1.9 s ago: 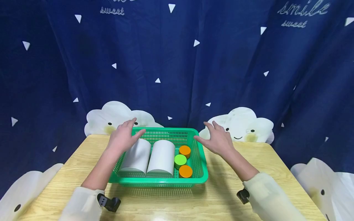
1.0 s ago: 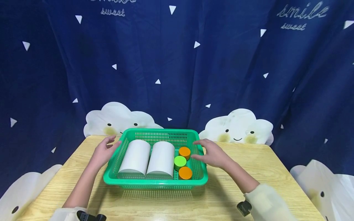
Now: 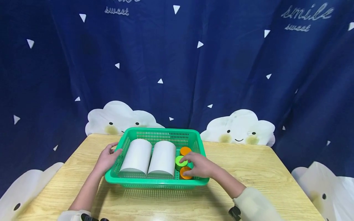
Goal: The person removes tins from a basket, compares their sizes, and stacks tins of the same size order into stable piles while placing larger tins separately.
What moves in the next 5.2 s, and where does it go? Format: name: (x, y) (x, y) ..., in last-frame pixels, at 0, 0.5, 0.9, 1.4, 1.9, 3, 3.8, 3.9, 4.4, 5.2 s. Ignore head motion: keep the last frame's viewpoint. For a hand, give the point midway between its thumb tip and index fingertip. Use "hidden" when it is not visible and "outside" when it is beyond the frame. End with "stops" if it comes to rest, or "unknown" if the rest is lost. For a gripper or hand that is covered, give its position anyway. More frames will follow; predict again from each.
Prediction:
round orange tin: (186, 173) (184, 172) (184, 172) (183, 173) (182, 172) (185, 164) (191, 156) (191, 155) (197, 152) (206, 150)
right hand: (184, 169) (182, 172) (183, 174) (184, 174) (183, 174) (185, 162) (190, 155) (191, 154) (196, 151) (206, 149)

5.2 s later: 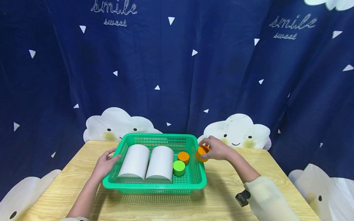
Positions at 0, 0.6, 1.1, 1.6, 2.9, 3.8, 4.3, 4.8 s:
round orange tin: (202, 153) (208, 153) (210, 154) (211, 159) (207, 158) stops
right hand: (202, 152) (207, 151) (210, 152) (211, 158) (207, 158) (204, 158) (205, 158) (207, 152)

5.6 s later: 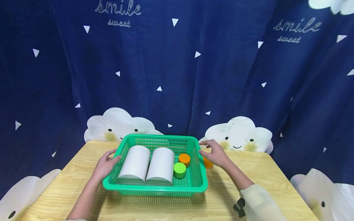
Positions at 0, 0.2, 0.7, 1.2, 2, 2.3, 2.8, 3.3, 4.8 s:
round green tin: (179, 169) (179, 169) (179, 169) (179, 169) (179, 169) (178, 168) (178, 170) (178, 169) (186, 157)
right hand: (201, 148) (196, 150) (184, 160) (178, 163) (178, 166) (178, 169) (180, 171) (181, 169) (188, 156)

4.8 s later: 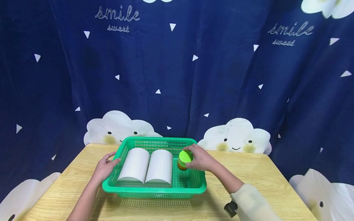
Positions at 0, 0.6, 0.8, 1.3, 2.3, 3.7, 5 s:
round green tin: (185, 158) (190, 155) (192, 155) (197, 153) (208, 151) (214, 157) (207, 157)
right hand: (187, 158) (191, 155) (193, 154) (198, 153) (209, 150) (216, 155) (209, 154)

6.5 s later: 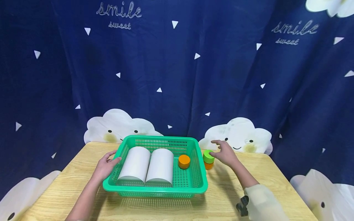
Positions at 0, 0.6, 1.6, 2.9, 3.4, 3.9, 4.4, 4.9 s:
right hand: (212, 147) (195, 152) (180, 160) (180, 162) (180, 164) (179, 166) (179, 161) (183, 154)

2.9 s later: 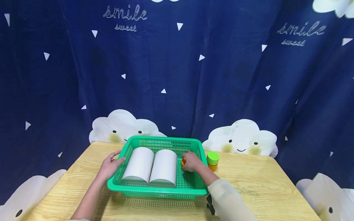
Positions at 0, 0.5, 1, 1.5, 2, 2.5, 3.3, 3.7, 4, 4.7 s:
round orange tin: (184, 163) (183, 166) (182, 167) (183, 163) (186, 157) (191, 151) (199, 147) (204, 145) (206, 146) (213, 149)
right hand: (184, 163) (183, 165) (182, 167) (183, 162) (186, 155) (191, 150) (198, 145) (203, 144) (206, 144) (213, 147)

